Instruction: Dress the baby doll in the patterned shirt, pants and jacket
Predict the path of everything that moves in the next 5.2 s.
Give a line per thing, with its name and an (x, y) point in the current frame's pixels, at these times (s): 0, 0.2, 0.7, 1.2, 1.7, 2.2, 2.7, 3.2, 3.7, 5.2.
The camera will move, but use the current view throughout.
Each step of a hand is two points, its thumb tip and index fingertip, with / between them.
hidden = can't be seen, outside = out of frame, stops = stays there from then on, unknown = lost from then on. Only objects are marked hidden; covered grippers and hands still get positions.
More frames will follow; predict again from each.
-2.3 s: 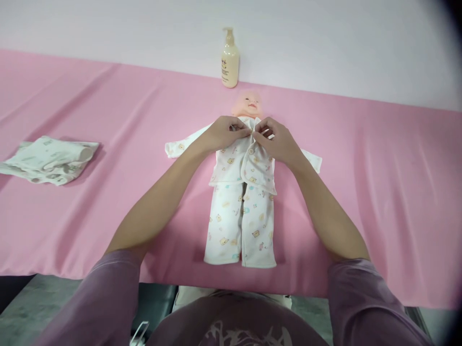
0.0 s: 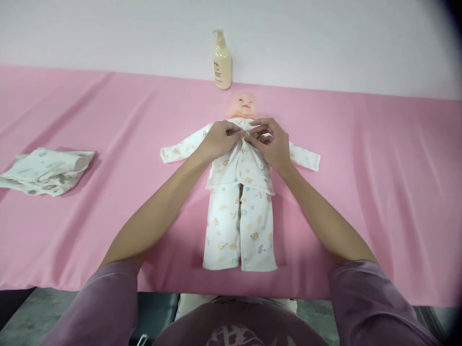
right hand: (243, 136)/(250, 126) (243, 136)/(249, 126) (248, 137)/(247, 128) (247, 131)/(253, 126) (245, 131)/(252, 129) (244, 129)/(251, 126) (252, 123)/(254, 125) (256, 123)/(258, 123) (241, 120)/(248, 119) (241, 121)/(243, 121)

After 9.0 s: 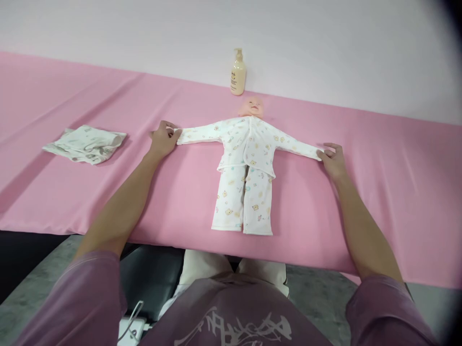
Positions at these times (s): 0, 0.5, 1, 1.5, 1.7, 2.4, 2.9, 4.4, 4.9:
left hand: (181, 130)/(176, 129) (216, 112)/(212, 113) (223, 236)/(220, 215) (209, 231)/(207, 226) (230, 237)/(228, 229) (214, 208)/(213, 200) (209, 143)/(206, 126) (175, 128)/(175, 127) (183, 137)/(181, 132)
right hand: (315, 153)/(322, 147) (301, 163)/(301, 160) (241, 229)/(242, 224) (249, 236)/(249, 230) (264, 234)/(269, 221) (290, 223)/(291, 215) (285, 153)/(291, 137) (318, 151)/(314, 143) (311, 153)/(311, 146)

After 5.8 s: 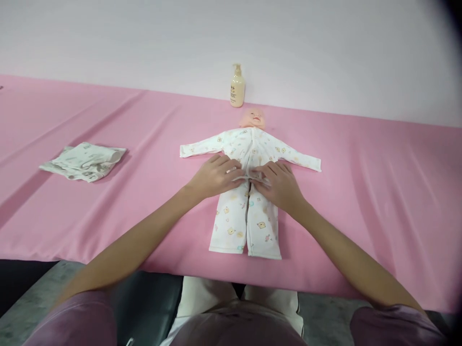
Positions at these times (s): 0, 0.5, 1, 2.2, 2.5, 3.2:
left hand: (244, 178)/(239, 176) (225, 181)/(228, 172) (221, 185)/(215, 187) (234, 181)/(231, 180) (238, 182)/(231, 179) (214, 188)/(209, 193)
right hand: (254, 180)/(255, 176) (274, 186)/(270, 182) (276, 193)/(282, 198) (272, 190)/(273, 195) (272, 188)/(273, 195) (284, 192)/(293, 199)

